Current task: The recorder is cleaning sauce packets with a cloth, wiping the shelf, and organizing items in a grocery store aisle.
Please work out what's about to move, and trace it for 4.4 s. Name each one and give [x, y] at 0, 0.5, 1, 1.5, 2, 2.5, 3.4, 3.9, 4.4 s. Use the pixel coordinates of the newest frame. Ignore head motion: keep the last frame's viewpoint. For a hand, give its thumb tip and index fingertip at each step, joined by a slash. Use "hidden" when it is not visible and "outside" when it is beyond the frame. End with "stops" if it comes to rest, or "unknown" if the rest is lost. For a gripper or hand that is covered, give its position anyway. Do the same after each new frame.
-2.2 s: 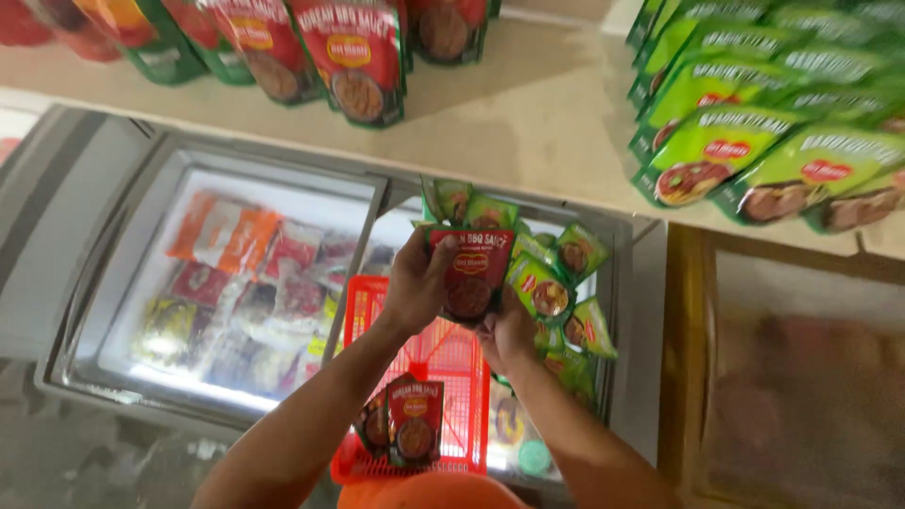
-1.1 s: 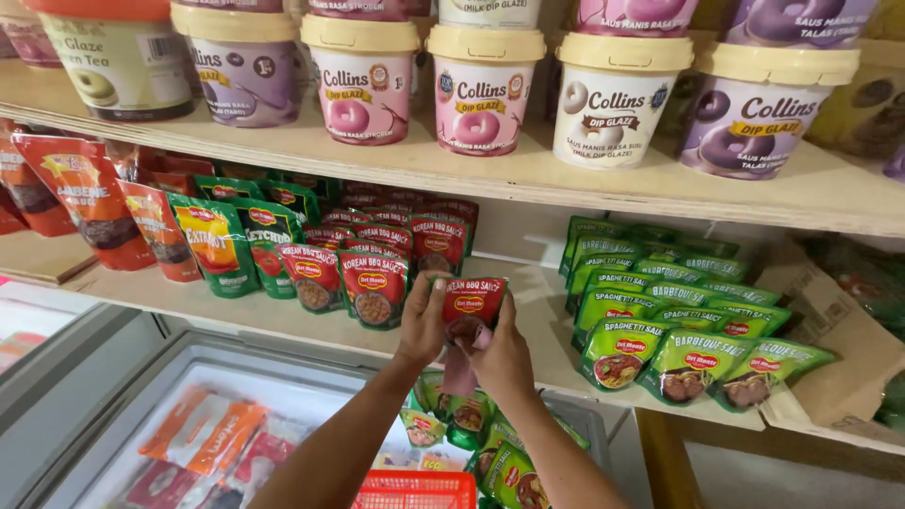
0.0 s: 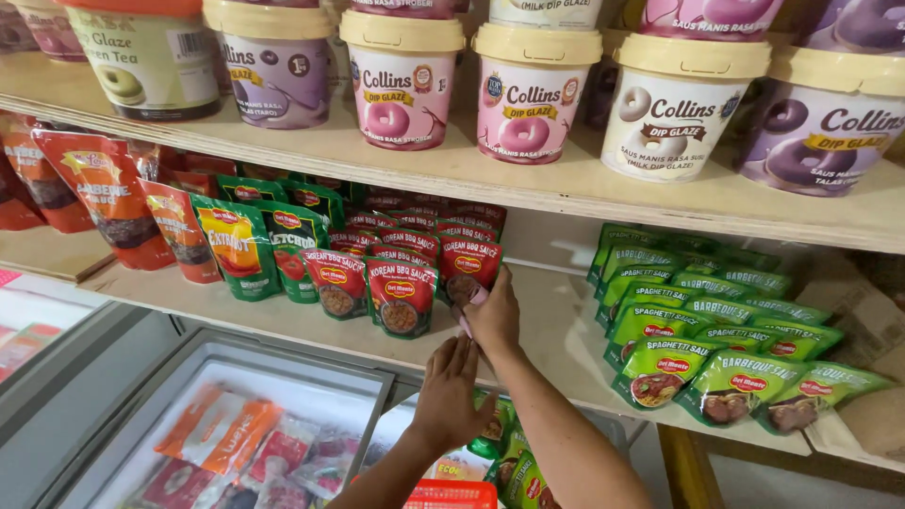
pink cloth: [471, 307] [482, 314] [475, 306] [481, 310] [489, 317] [475, 307] [465, 296] stops
right hand: [459, 296]/[496, 260] [479, 300]/[507, 280] [469, 288]/[497, 274] [477, 292]/[503, 279] [495, 298]/[506, 300] [477, 284]/[490, 283] [448, 285]/[482, 275] [446, 287]/[479, 282] [449, 296]/[481, 284]

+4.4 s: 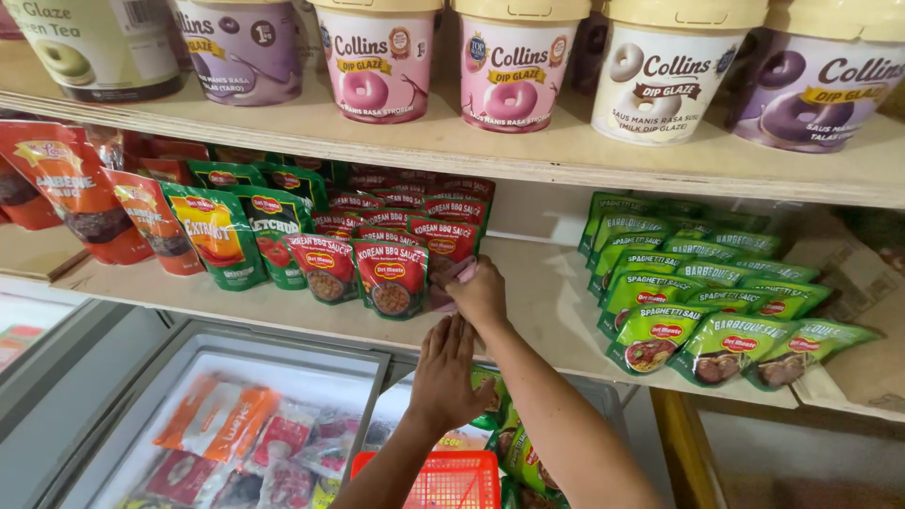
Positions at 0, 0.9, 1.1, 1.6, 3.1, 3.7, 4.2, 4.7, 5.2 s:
red Korean BBQ sauce pouch: hidden outside outside outside [457, 492] [466, 471] [465, 464] [453, 458] [451, 451]
pink cloth: [452, 280] [477, 454] [480, 486] outside [478, 499] [514, 491] [511, 500] [491, 501] [492, 502]
left hand: [490, 382]/[466, 317] outside outside outside [442, 452]/[451, 472] [457, 455]/[448, 443] [446, 447]/[458, 440] [437, 443]/[461, 439] [440, 440]/[469, 430]
right hand: [435, 277]/[467, 264] [474, 432]/[485, 437] [470, 470]/[480, 474] [476, 500]/[483, 497] [473, 500]/[478, 496] [503, 493]/[497, 467] [498, 497]/[496, 501] [475, 494]/[491, 500] [478, 493]/[493, 479]

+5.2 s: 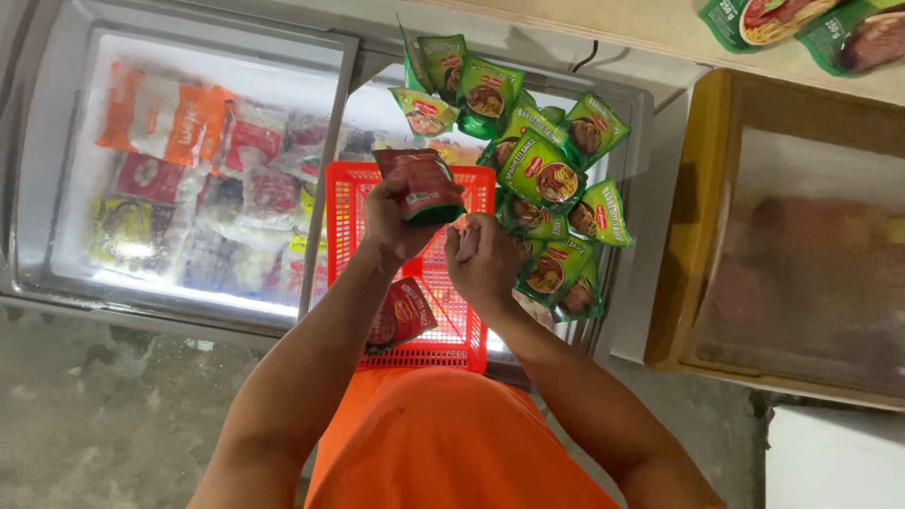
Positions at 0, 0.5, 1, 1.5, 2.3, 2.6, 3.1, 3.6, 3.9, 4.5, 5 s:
red Korean BBQ sauce pouch: [420, 187] [423, 178] [437, 185] [470, 171] outside outside outside outside outside outside outside
pink cloth: [465, 240] hidden hidden hidden [510, 90] [488, 23] outside outside outside [483, 71] [437, 276]
left hand: [407, 175]/[443, 165] [415, 176]/[438, 174] [438, 208]/[447, 170] [469, 221]/[460, 139] [494, 42]/outside outside [445, 2]/outside outside outside [417, 163]/[419, 141] [409, 316]/[403, 305]
right hand: [450, 232]/[468, 219] [437, 241]/[427, 207] [455, 199]/[456, 167] [460, 166]/[461, 158] outside/[500, 4] outside outside outside outside [482, 63]/[470, 33] [429, 256]/[429, 246]

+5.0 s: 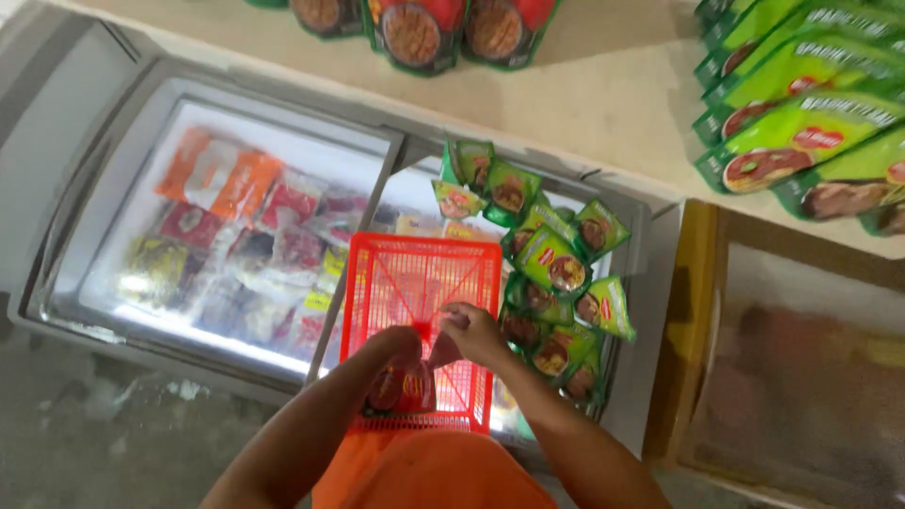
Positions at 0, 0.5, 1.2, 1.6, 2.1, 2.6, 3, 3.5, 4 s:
red Korean BBQ sauce pouch: [403, 387] [427, 371] [451, 291] [455, 307] [458, 292] [469, 281] [456, 290] [454, 300] [480, 310]
pink cloth: [447, 341] [456, 325] [489, 321] [482, 317] [471, 313] [495, 313] [476, 355] [476, 372] [506, 335]
left hand: [412, 378]/[407, 366] [439, 350]/[427, 361] [420, 264]/[433, 275] [442, 259]/[471, 292] [449, 255]/[459, 280] [435, 248]/[464, 265] [440, 254]/[449, 258] [434, 256]/[458, 266] [475, 310]/[488, 300]
right hand: [441, 320]/[441, 311] [442, 327]/[447, 313] [469, 314]/[494, 283] [462, 316]/[458, 280] [465, 317]/[475, 306] [482, 305]/[478, 309] [483, 308]/[481, 331] [472, 328]/[470, 350] [507, 289]/[489, 292]

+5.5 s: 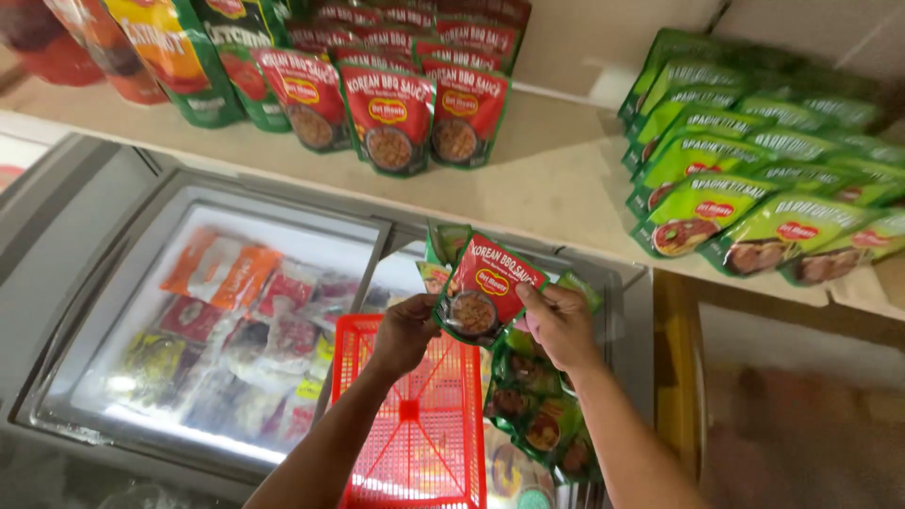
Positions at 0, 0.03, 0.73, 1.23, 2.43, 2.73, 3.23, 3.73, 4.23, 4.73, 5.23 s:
red Korean BBQ sauce pouch: [485, 290] [485, 283] [475, 163] [473, 157] [460, 151] [463, 154] [464, 152] [455, 156] [445, 154] [454, 152] [451, 158]
pink cloth: hidden hidden [521, 181] [520, 182] [500, 183] [499, 187] [495, 189] [482, 192] [481, 192] [489, 193] [489, 192]
left hand: [445, 317]/[451, 300] [446, 314]/[452, 295] [443, 194]/[436, 166] [439, 184]/[423, 164] [425, 179]/[414, 169] [396, 163]/[387, 154] [395, 165]/[387, 154] [392, 169]/[386, 154] [414, 172]/[399, 155] [421, 175]/[411, 150] [378, 165]/[368, 152]
right hand: [524, 288]/[522, 306] [525, 281]/[527, 304] [512, 145]/[503, 151] [490, 171]/[494, 176] [476, 173]/[482, 170] [475, 174]/[484, 176] [486, 170]/[482, 176] [481, 165]/[475, 180] [471, 165]/[471, 169] [482, 165]/[479, 174] [478, 172]/[476, 180]

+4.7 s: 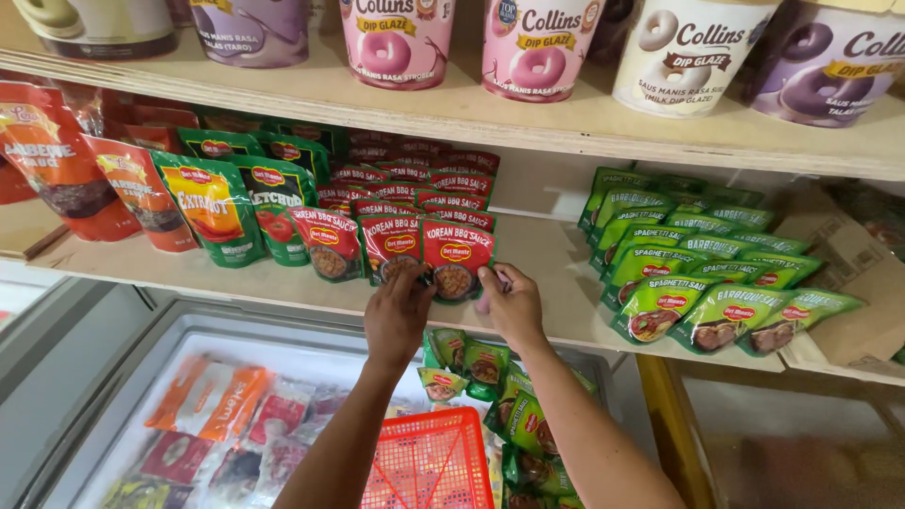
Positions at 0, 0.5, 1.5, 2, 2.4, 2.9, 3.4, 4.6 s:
pink cloth: [489, 294] [489, 294] [486, 290] [487, 302] [486, 305] [502, 304] [464, 418] outside
red plastic basket: [424, 462] [424, 462] [424, 462] [424, 462] [424, 462] [424, 462] [424, 462] [483, 469]
left hand: [432, 288]/[423, 267] [392, 281]/[384, 271] [448, 305]/[439, 288] [446, 301]/[437, 289] [444, 303]/[435, 290] [422, 312]/[410, 293] [399, 391]/[388, 367] [489, 508]/[458, 451]
right hand: [481, 272]/[479, 278] [478, 277]/[476, 284] [489, 243]/[481, 257] [473, 277]/[474, 273] [471, 279]/[468, 279] [498, 286]/[504, 265] [450, 412]/[452, 410] outside/[535, 503]

